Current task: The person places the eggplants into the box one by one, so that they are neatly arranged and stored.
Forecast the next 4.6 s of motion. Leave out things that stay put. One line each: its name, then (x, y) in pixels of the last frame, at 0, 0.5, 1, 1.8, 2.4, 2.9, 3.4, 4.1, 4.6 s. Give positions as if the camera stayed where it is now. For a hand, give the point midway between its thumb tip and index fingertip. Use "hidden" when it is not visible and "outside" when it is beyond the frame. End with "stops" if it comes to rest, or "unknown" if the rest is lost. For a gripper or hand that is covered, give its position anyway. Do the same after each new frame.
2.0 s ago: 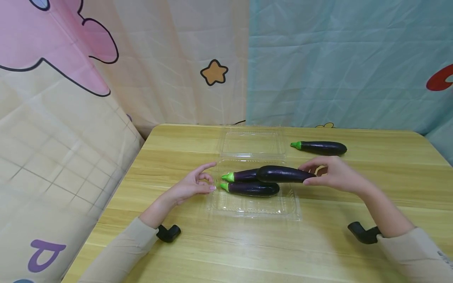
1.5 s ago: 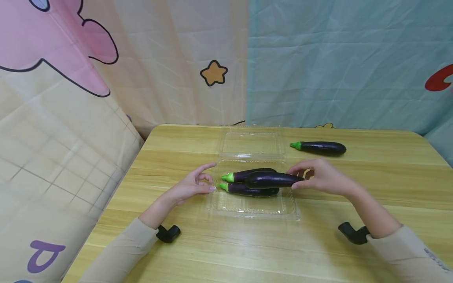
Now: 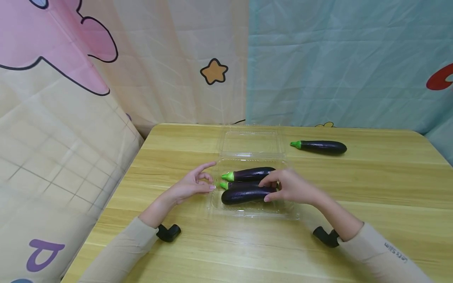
purple eggplant with green stem: (251, 194) (249, 200) stops
right hand: (260, 196) (258, 201) (259, 204) (262, 199) (280, 182) (298, 172) (321, 164) (341, 159) (346, 155)

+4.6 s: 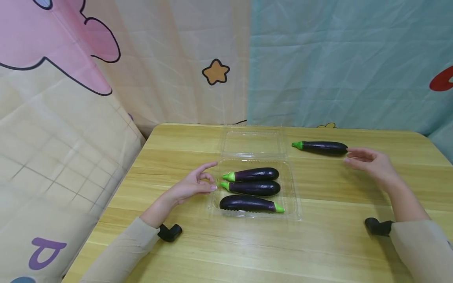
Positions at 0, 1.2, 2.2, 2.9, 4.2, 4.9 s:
purple eggplant with green stem: (321, 148) (321, 147) (319, 144) (319, 146) (323, 148) (314, 153)
right hand: (348, 156) (341, 144) (334, 145) (334, 147) (341, 149) (335, 153)

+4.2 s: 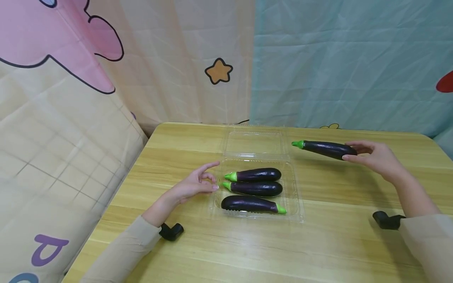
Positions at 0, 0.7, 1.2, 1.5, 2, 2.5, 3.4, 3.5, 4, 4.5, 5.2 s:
purple eggplant with green stem: (326, 149) (317, 154) (305, 158) (296, 161) (279, 165) (266, 170) (255, 175) stops
right hand: (345, 150) (339, 154) (326, 158) (316, 160) (296, 163) (282, 168) (269, 174) (269, 174) (268, 176) (270, 173) (279, 164)

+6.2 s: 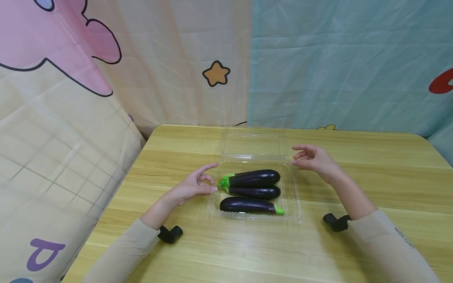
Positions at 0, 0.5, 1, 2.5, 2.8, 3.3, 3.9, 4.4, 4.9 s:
left hand: (215, 177) (214, 177) (214, 177) (215, 178) (214, 178) (214, 177) (214, 174) (211, 167) (208, 163)
right hand: (292, 155) (292, 156) (291, 156) (289, 153) (289, 153) (290, 155) (291, 158) (290, 161) (293, 165)

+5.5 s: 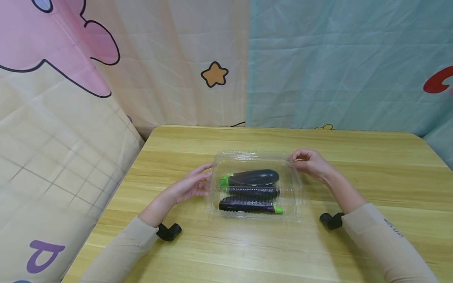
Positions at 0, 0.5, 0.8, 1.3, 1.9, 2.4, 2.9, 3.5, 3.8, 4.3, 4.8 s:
left hand: (211, 169) (210, 172) (208, 167) (212, 172) (212, 171) (211, 172) (208, 187) (211, 188) stops
right hand: (292, 163) (291, 162) (292, 162) (297, 173) (297, 192) stops

